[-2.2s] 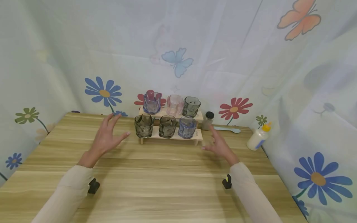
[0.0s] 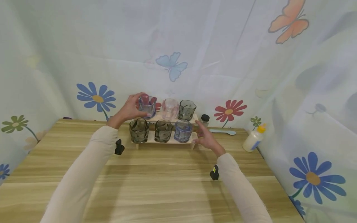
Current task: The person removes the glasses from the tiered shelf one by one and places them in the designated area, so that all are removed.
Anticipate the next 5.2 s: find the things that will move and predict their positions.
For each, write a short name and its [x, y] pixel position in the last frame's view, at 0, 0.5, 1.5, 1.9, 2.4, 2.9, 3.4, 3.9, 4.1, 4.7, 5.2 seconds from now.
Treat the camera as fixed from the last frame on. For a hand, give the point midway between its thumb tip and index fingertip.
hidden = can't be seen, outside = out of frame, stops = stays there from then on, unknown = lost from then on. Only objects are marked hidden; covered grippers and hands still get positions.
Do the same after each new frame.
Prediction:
blue glass tumbler: [147, 107] [149, 106] [149, 107] [145, 106] [137, 105] [124, 107] [107, 114] [92, 127] [88, 131] [78, 141] [70, 147]
left hand: [145, 105] [149, 104] [148, 104] [146, 105] [139, 101] [126, 102] [110, 110] [95, 123] [92, 127] [82, 136] [73, 143]

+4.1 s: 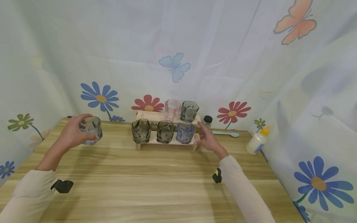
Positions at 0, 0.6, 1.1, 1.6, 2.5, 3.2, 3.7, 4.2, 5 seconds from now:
blue glass tumbler: [91, 131] [81, 140] [73, 146] [70, 148] [67, 150] stops
left hand: [95, 126] [85, 136] [76, 142] [72, 144] [69, 142] [80, 125] [101, 119] [120, 112] [145, 106]

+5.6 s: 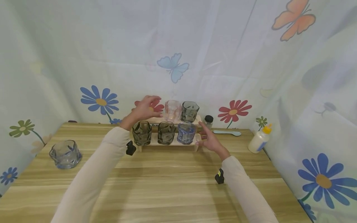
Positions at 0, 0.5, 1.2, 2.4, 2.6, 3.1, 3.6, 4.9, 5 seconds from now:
pink glass tumbler: [172, 110] [172, 110] [174, 109] [175, 109] [175, 109] [175, 108] [170, 105] [142, 106] [138, 108]
left hand: [159, 107] [167, 108] [174, 108] [175, 108] [175, 108] [175, 106] [170, 103] [143, 106] [140, 106]

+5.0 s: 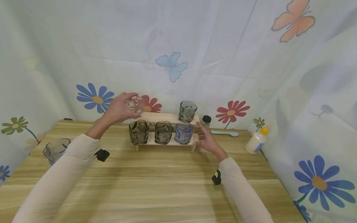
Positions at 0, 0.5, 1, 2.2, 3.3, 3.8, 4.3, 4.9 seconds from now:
pink glass tumbler: [136, 107] [124, 112] [112, 119] [97, 140] [88, 149] [85, 150] [84, 151] [86, 149]
left hand: [137, 105] [125, 109] [115, 117] [101, 137] [96, 149] [91, 150] [88, 151] [98, 139]

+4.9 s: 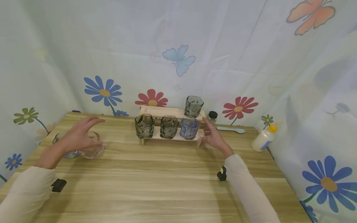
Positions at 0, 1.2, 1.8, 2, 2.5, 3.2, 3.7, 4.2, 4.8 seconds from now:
left hand: [104, 132] [136, 108] [152, 103] [158, 103] [172, 101] [184, 103] [188, 103] [191, 104] [193, 105]

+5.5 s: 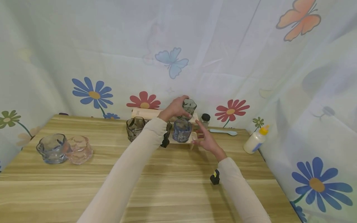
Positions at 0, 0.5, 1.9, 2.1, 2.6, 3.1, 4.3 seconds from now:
smoky green glass tumbler: [189, 108] [189, 108] [173, 102] [169, 103] [155, 107] [138, 112] [111, 129]
left hand: [186, 107] [186, 107] [172, 102] [167, 103] [155, 106] [139, 111] [113, 127]

